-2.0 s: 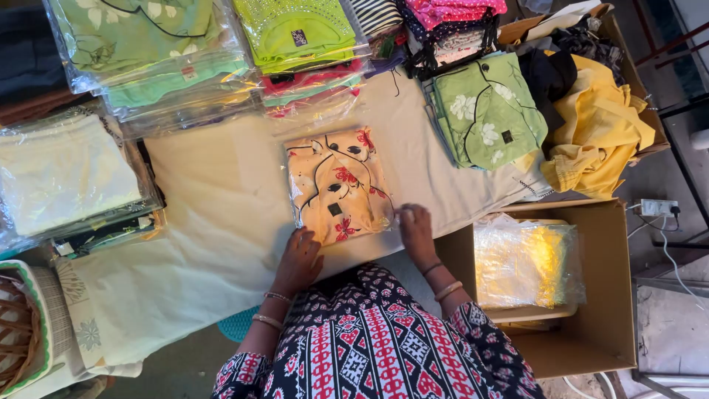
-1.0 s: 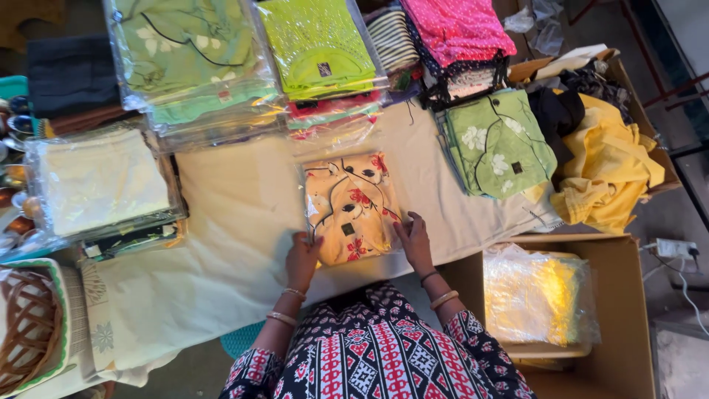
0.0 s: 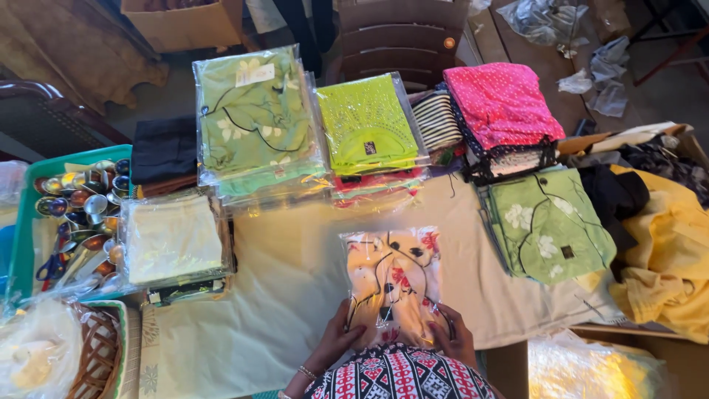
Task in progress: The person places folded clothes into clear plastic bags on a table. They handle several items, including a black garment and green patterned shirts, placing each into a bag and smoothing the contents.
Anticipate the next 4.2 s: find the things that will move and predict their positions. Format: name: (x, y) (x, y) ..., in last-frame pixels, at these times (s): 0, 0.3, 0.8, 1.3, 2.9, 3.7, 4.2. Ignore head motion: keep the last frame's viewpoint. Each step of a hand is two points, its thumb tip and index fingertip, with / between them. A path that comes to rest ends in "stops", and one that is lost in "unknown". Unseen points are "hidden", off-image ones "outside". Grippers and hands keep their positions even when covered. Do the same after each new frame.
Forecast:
bagged peach floral shirt: (392, 286) (397, 193) (375, 122) (371, 123) (363, 155) stops
left hand: (364, 327)/(356, 299) (368, 236)/(356, 212) (359, 159)/(353, 135) (374, 170)/(358, 140) (325, 356)/(322, 337) (378, 363)/(385, 332) (379, 373)/(386, 342)
right hand: (432, 327)/(439, 308) (442, 230)/(445, 220) (409, 137)/(410, 122) (417, 141)/(418, 126) outside outside outside

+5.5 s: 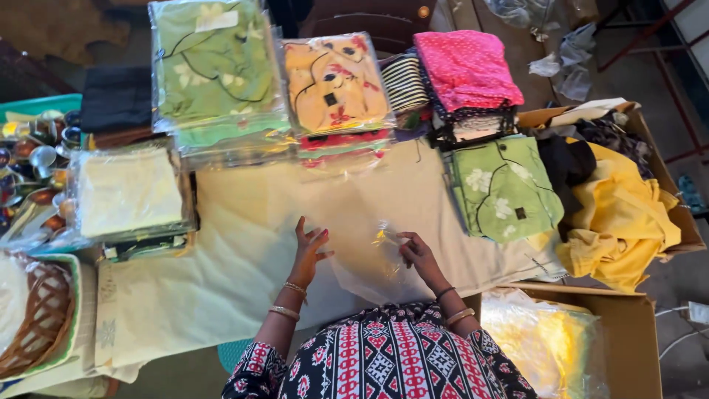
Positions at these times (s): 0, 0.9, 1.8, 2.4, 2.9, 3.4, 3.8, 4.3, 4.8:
clear plastic bag: (360, 238) (353, 229) (344, 225) stops
folded black garment: (116, 96) (116, 96) (116, 96) (134, 93) (131, 94) (129, 96) (93, 81) (147, 188) (339, 219)
left hand: (326, 236)/(302, 218) (344, 258)/(331, 232) (184, 196)/(179, 188) (153, 133)/(143, 112) (142, 113)/(130, 102) (156, 129)/(160, 105) (87, 92)/(78, 80) (148, 197)/(145, 186) (348, 255)/(349, 231)
right hand: (403, 246)/(399, 237) (383, 253)/(383, 239) (369, 248)/(366, 232) (377, 251)/(376, 233) (377, 251)/(375, 233) (376, 253)/(376, 235) (375, 254)/(375, 237) (367, 249)/(366, 233) (375, 250)/(375, 242)

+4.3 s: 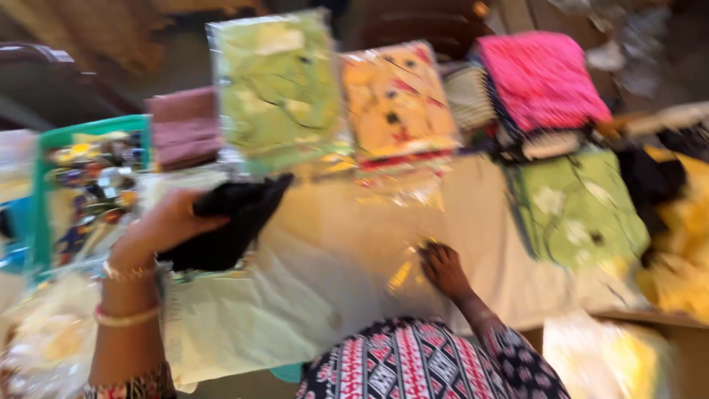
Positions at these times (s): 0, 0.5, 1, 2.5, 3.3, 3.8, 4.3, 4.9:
clear plastic bag: (399, 244) (399, 244) (399, 244) (406, 247) (423, 250) (419, 247) (423, 248) (418, 236)
folded black garment: (227, 222) (398, 239) (398, 251) (476, 254) (501, 308) (509, 296) (516, 304) (464, 296)
left hand: (220, 222)/(216, 210) (407, 274)/(407, 248) (373, 266)/(354, 253) (403, 314)/(402, 286) (428, 311)/(424, 282) (428, 311)/(435, 297) (429, 278)/(429, 274) (434, 265)/(434, 262)
right hand: (423, 266)/(422, 249) (431, 266)/(431, 257) (420, 254)/(437, 225) (482, 253)/(476, 247) (504, 304)/(515, 308) (514, 296)/(526, 301) (520, 305)/(531, 311) (482, 340)/(476, 317)

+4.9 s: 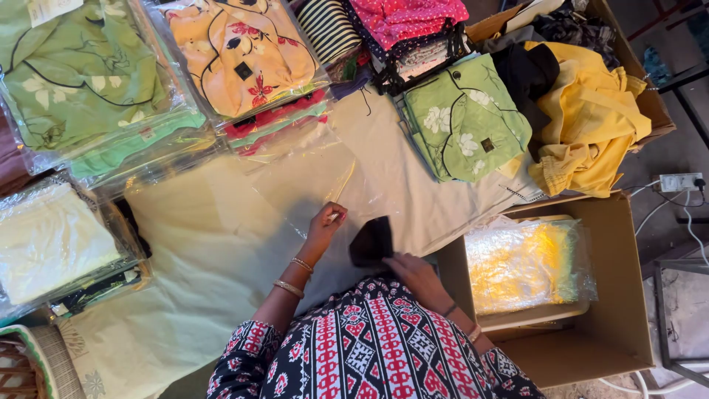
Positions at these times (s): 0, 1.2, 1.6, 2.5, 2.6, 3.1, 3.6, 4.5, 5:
clear plastic bag: (319, 194) (328, 202) (327, 202) (335, 200) (335, 199) (329, 201) (339, 203) (341, 206) (331, 189)
folded black garment: (372, 242) (330, 192) (327, 186) stops
left hand: (345, 218)/(345, 215) (364, 258)/(364, 249) (360, 278)/(367, 254) (350, 274)/(364, 260) (351, 277)/(362, 263) (353, 281)/(363, 269) (339, 290)/(337, 286) (312, 248)/(310, 246) (292, 226)/(294, 226)
right hand: (396, 277)/(387, 258) (324, 219)/(325, 202) (316, 218)/(315, 190) (355, 248)/(355, 240) (350, 240)/(352, 236) (340, 220)/(347, 207) (397, 274)/(395, 260) (390, 218)/(393, 216) (383, 203)/(383, 203)

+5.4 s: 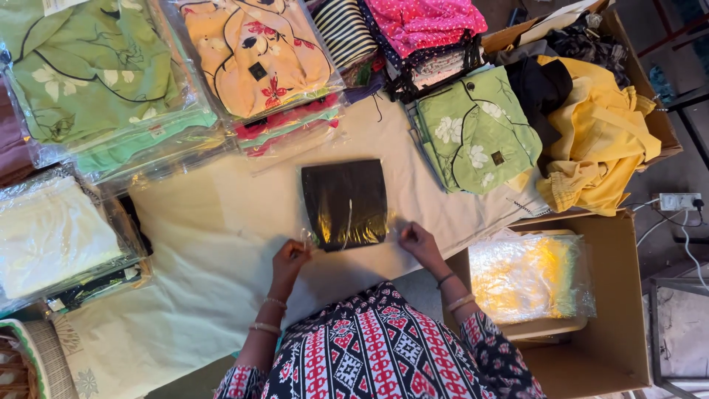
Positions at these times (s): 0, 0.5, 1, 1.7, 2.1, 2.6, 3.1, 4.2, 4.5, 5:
clear plastic bag: (346, 204) (344, 209) (345, 210) (339, 210) (340, 209) (341, 208) (343, 208) (279, 255) (97, 279) outside
folded black garment: (346, 204) (345, 209) (346, 209) (341, 210) (342, 209) (342, 208) (343, 208) (286, 250) (115, 270) outside
left hand: (306, 250)/(303, 248) (348, 241)/(342, 212) (318, 228)/(287, 216) (348, 207)/(333, 174) (348, 209)/(334, 175) (348, 208)/(344, 178) (344, 209)/(338, 181) (259, 274)/(250, 263) (110, 317)/(86, 314) outside
right hand: (400, 239)/(404, 235) (365, 237)/(372, 209) (385, 211)/(400, 195) (343, 190)/(342, 165) (343, 194)/(343, 168) (387, 230)/(397, 207) (397, 224)/(404, 212) (324, 253)/(325, 213) (189, 268)/(175, 245) (72, 244)/(48, 226)

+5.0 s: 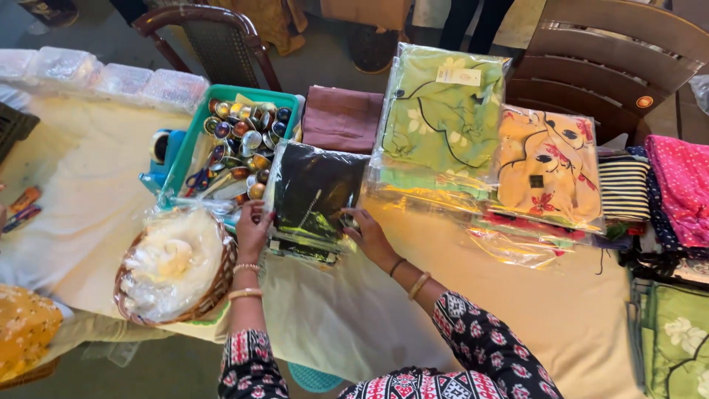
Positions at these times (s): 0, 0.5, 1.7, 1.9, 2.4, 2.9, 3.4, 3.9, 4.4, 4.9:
clear plastic bag: hidden hidden hidden hidden hidden hidden outside outside outside (557, 364)
left hand: (274, 214)/(264, 204) (314, 193)/(298, 175) (409, 292)/(403, 270) (439, 343)/(442, 326) (443, 378)/(466, 338) (419, 379)/(448, 341) (416, 381)/(445, 347) (421, 385)/(450, 349) (452, 394)/(474, 355) (483, 346)/(486, 338)
right hand: (344, 230)/(343, 210) (349, 240)/(349, 213) outside/(525, 384) outside outside outside outside outside outside outside

